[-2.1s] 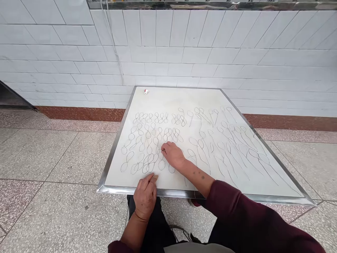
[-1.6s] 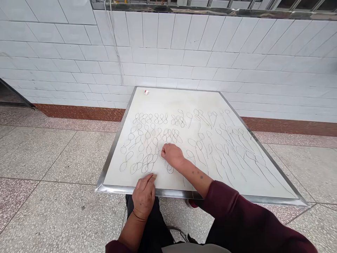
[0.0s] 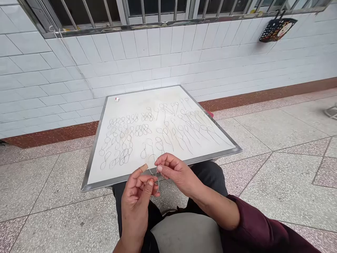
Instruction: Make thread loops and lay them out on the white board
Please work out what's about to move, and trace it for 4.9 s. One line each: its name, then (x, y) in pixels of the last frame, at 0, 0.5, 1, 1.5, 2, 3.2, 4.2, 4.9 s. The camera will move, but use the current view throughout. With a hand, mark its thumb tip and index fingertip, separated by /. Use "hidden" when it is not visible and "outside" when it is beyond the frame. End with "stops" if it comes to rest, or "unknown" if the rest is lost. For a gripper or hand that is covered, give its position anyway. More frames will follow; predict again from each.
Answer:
thin dark thread loop: (157, 179) (155, 183) (157, 178) (153, 176) (151, 180) (145, 182) (149, 179) (145, 179)
left hand: (150, 180)/(145, 168) (153, 183)/(145, 171) (150, 186)/(147, 173) (152, 183)/(143, 170) (151, 183)/(141, 169) (146, 176)/(137, 165) (148, 174)/(138, 164) (144, 172)/(133, 163)
right hand: (157, 167)/(156, 166) (155, 176)/(153, 175) (157, 174)/(157, 171) (153, 181)/(157, 169) (153, 186)/(155, 174) (150, 186)/(151, 193) (155, 185)/(155, 190) (156, 193)/(156, 200)

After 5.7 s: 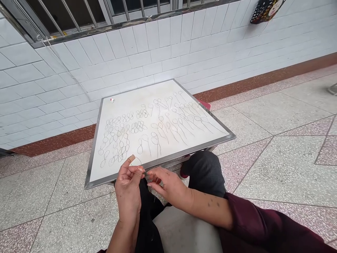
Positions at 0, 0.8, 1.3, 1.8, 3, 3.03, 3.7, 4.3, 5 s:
thin dark thread loop: (144, 172) (145, 171) (139, 173) (149, 173) (148, 170) (148, 169) (151, 169) (159, 171) (165, 175)
left hand: (143, 165)/(134, 156) (144, 167)/(136, 159) (136, 166)/(127, 158) (146, 167)/(137, 157) (145, 164)/(137, 159) (145, 164)/(138, 159) (147, 164)/(139, 158) (161, 171)/(153, 160) (166, 175)/(157, 163)
right hand: (148, 185)/(145, 177) (156, 186)/(145, 173) (158, 191)/(152, 194) (163, 177)/(160, 173) (159, 179)/(155, 179) (160, 179)/(155, 179) (160, 179)/(155, 177) (159, 165)/(155, 163) (159, 167)/(161, 170)

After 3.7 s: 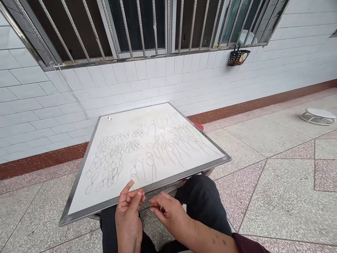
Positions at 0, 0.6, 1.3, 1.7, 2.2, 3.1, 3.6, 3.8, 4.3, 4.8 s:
thin dark thread loop: (145, 196) (155, 198) (161, 204) (162, 203) (161, 201) (161, 205) (163, 206) (163, 207) (162, 208) (160, 212)
left hand: (141, 190)/(133, 181) (157, 198)/(148, 184) (162, 204)/(153, 188) (162, 203)/(153, 188) (160, 201)/(148, 184) (161, 203)/(148, 186) (164, 205)/(154, 187) (164, 206)/(153, 188) (162, 206)/(153, 190) (162, 208)/(153, 191)
right hand: (155, 209)/(149, 207) (154, 190)/(151, 187) (155, 192)/(156, 197) (155, 193)/(155, 198) (153, 190)/(154, 195) (154, 192)/(151, 198) (155, 195)/(152, 201) (155, 197)/(152, 204) (154, 198)/(154, 207) (153, 204)/(151, 204)

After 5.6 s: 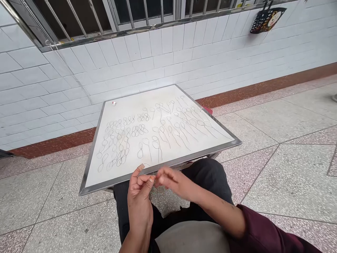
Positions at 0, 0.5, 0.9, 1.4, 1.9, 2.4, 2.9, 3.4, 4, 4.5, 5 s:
thin dark thread loop: (155, 179) (142, 185) (141, 179) (150, 173) (155, 173) (158, 169) (168, 149) (169, 153) (169, 152) (169, 150) (168, 148)
left hand: (152, 177)/(144, 168) (137, 173)/(125, 166) (134, 170)/(123, 165) (146, 166)/(137, 160) (152, 165)/(142, 156) (154, 164)/(147, 156) (148, 172)/(143, 166) (151, 173)/(148, 168) (155, 173)/(153, 168) (154, 173)/(152, 169) (152, 172)/(150, 169)
right hand: (158, 179)/(156, 180) (151, 199)/(151, 206) (154, 195)/(151, 198) (155, 186)/(156, 188) (157, 183)/(160, 186) (158, 177)/(160, 181) (171, 157)/(171, 159) (172, 160)/(173, 164) (174, 161)/(174, 162) (173, 159)/(174, 160) (171, 156)/(172, 155)

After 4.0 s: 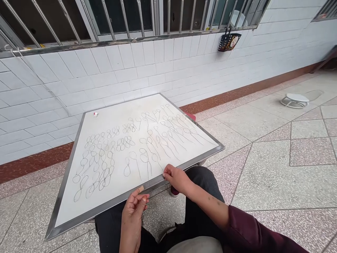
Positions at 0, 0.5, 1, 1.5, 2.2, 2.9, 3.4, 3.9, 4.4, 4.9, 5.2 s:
thin dark thread loop: (130, 167) (130, 167) (130, 167) (130, 167) (129, 170) (120, 203) (134, 205) (139, 212) (137, 219) (134, 218) (134, 220)
left hand: (145, 195)/(143, 188) (144, 194)/(142, 188) (142, 193)/(140, 188) (139, 194)/(137, 189) (124, 200)/(124, 195) (117, 202)/(117, 195) (132, 216)/(129, 203) (135, 222)/(129, 206) (133, 221)/(126, 208) (132, 217)/(124, 202) (132, 216)/(121, 202)
right hand: (165, 175)/(165, 176) (164, 173)/(165, 174) (161, 169)/(162, 168) (160, 167)/(154, 162) (133, 178)/(131, 180) (128, 211)/(122, 212) (136, 210)/(136, 205) (141, 211)/(142, 213) (138, 222)/(138, 229) (140, 219)/(142, 229) (137, 226)/(140, 224)

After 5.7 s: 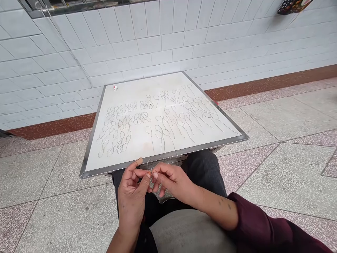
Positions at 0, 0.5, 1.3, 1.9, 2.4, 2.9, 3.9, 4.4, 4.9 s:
thin dark thread loop: (151, 174) (155, 173) (155, 173) (155, 173) (157, 174) (155, 168) (151, 174) (151, 173) (151, 172)
left hand: (151, 171)/(142, 160) (155, 173)/(146, 161) (154, 173)/(147, 162) (156, 173)/(149, 163) (160, 176)/(154, 163) (149, 170)/(151, 161) (150, 174)/(143, 162) stops
right hand: (152, 174)/(152, 181) (153, 171)/(156, 175) (156, 169)/(158, 176) (155, 170)/(149, 170) (157, 171)/(150, 173) (157, 167)/(158, 167) (150, 175)/(156, 178) (152, 171)/(156, 176) (151, 170)/(154, 176)

